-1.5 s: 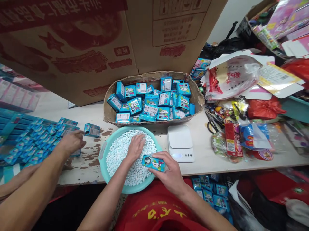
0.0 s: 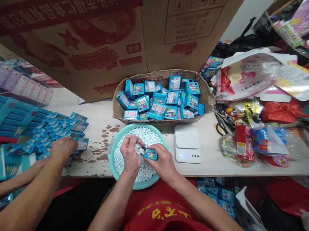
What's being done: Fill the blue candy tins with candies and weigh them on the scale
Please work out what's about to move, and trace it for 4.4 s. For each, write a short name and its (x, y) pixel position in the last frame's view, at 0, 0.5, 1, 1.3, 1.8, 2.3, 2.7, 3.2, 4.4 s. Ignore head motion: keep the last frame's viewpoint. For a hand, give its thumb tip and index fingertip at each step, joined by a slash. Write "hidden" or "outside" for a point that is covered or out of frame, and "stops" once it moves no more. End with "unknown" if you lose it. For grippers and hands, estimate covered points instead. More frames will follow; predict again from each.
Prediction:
blue candy tin: (150, 154) (149, 154) (152, 155) (163, 153) (193, 135) stops
blue candy tin: (157, 110) (157, 110) (157, 110) (157, 110) (157, 110) (158, 109) (162, 111) (170, 166) (213, 165)
left hand: (135, 135)/(137, 141) (137, 133)/(137, 138) (139, 134)/(139, 139) (138, 131)/(138, 135) (149, 120)/(159, 114) (164, 118)/(157, 116) (158, 114)/(159, 108) (162, 152)/(162, 143) (141, 138)/(141, 139)
right hand: (146, 157)/(147, 149) (144, 157)/(145, 150) (146, 158)/(149, 149) (160, 158)/(164, 148) (195, 134)/(196, 131) (212, 148)/(217, 143) (207, 147)/(209, 143) (170, 171)/(170, 159) (206, 161)/(222, 159)

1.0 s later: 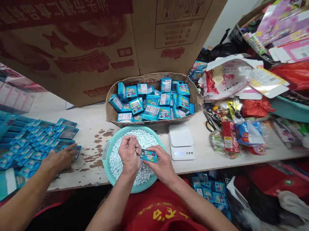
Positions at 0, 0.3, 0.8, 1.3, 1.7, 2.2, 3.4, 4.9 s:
blue candy tin: (149, 156) (160, 152) (187, 133) (187, 132) (187, 132) (187, 132) (187, 132) (194, 130)
blue candy tin: (152, 112) (152, 112) (152, 112) (152, 110) (156, 112) (167, 164) (205, 159) (204, 158)
left hand: (136, 135)/(136, 140) (134, 132)/(134, 136) (144, 122)/(153, 115) (158, 119)/(152, 117) (153, 115)/(153, 110) (159, 151)/(159, 143) (137, 140)/(137, 141) (184, 126)/(188, 127)
right hand: (144, 158)/(146, 150) (157, 157)/(160, 147) (188, 131)/(189, 129) (204, 143)/(208, 139) (200, 143)/(201, 139) (168, 169)/(167, 157) (200, 156)/(213, 154) (201, 159)/(211, 152)

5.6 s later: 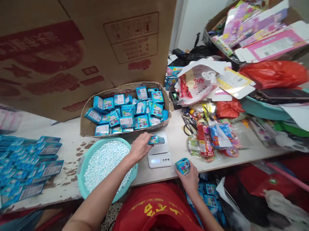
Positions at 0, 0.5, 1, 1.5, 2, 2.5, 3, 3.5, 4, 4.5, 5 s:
blue candy tin: (155, 141) (67, 156) stops
blue candy tin: (183, 167) (170, 173) (142, 168) (121, 165) (112, 171) (113, 172) (112, 172) (110, 170) (125, 166) (118, 171) (112, 171)
left hand: (152, 144)/(154, 138) (65, 157)/(59, 158) (120, 153)/(118, 148) (105, 156)/(106, 160) (84, 161)/(88, 163) (86, 158)/(90, 161) (87, 157)/(90, 157) (75, 159)/(81, 156) (121, 158)/(120, 156) (87, 161)/(91, 163) (78, 162)/(83, 164)
right hand: (178, 168)/(189, 161) (165, 170)/(165, 165) (132, 168)/(140, 159) (111, 170)/(115, 163) (103, 176)/(102, 168) (103, 176)/(103, 169) (102, 177)/(101, 170) (100, 177)/(101, 169) (115, 170)/(119, 162) (109, 176)/(110, 168) (103, 177)/(101, 170)

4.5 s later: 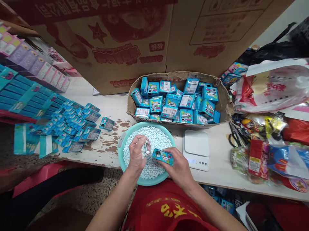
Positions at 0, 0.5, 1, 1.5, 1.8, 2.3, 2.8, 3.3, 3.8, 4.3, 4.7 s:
blue candy tin: (163, 157) (158, 155) (160, 158) (159, 157) (159, 153) (188, 151) (206, 142) (204, 142) stops
blue candy tin: (169, 112) (169, 112) (169, 112) (169, 112) (169, 112) (169, 112) (171, 111) (179, 149) (187, 158) (230, 183) (233, 183)
left hand: (146, 137)/(146, 141) (142, 136)/(143, 139) (147, 134)/(149, 140) (147, 135)/(152, 138) (148, 133)/(153, 140) (154, 132)/(154, 128) (169, 113)/(168, 107) (165, 134)/(165, 129) (157, 140)/(154, 138) (154, 134)/(151, 134) (146, 131)/(149, 133)
right hand: (161, 159)/(163, 152) (154, 158)/(155, 151) (156, 158)/(158, 152) (157, 157)/(159, 150) (157, 155)/(159, 149) (188, 154)/(192, 147) (207, 143)/(217, 137) (178, 154)/(180, 144) (189, 161)/(187, 154) (229, 184)/(234, 184) (231, 179)/(241, 180)

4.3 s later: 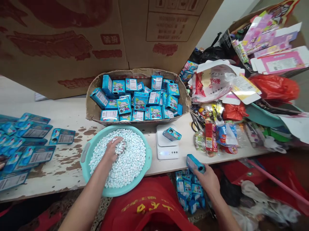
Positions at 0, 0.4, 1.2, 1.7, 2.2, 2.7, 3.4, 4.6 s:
blue candy tin: (196, 164) (196, 164) (133, 157) (134, 158) (133, 157) (134, 155) (135, 155) (141, 153)
left hand: (124, 139)/(122, 139) (115, 137)/(119, 139) (114, 140)/(115, 142) (119, 138)/(120, 144) (119, 137)/(121, 143) (118, 139)/(122, 148) (132, 144)/(132, 145) (127, 144)/(126, 147)
right hand: (194, 167)/(198, 165) (194, 162)/(202, 160) (128, 162)/(130, 153) (129, 162)/(132, 153) (128, 160)/(132, 152) (127, 160)/(129, 151) (131, 160)/(134, 151) (138, 157)/(142, 149)

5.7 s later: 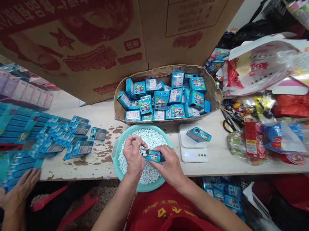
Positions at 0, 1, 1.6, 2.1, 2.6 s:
blue candy tin: (199, 135) (199, 135) (192, 137) (149, 154) (151, 153)
blue candy tin: (152, 155) (229, 153) stops
left hand: (141, 136)/(140, 139) (149, 140)/(148, 143) (156, 136)/(158, 135) (136, 141)/(139, 144) (140, 141)/(143, 143)
right hand: (150, 159)/(152, 151) (231, 153)/(241, 154) (190, 140)/(194, 134) (148, 157)/(148, 149) (149, 158)/(151, 150)

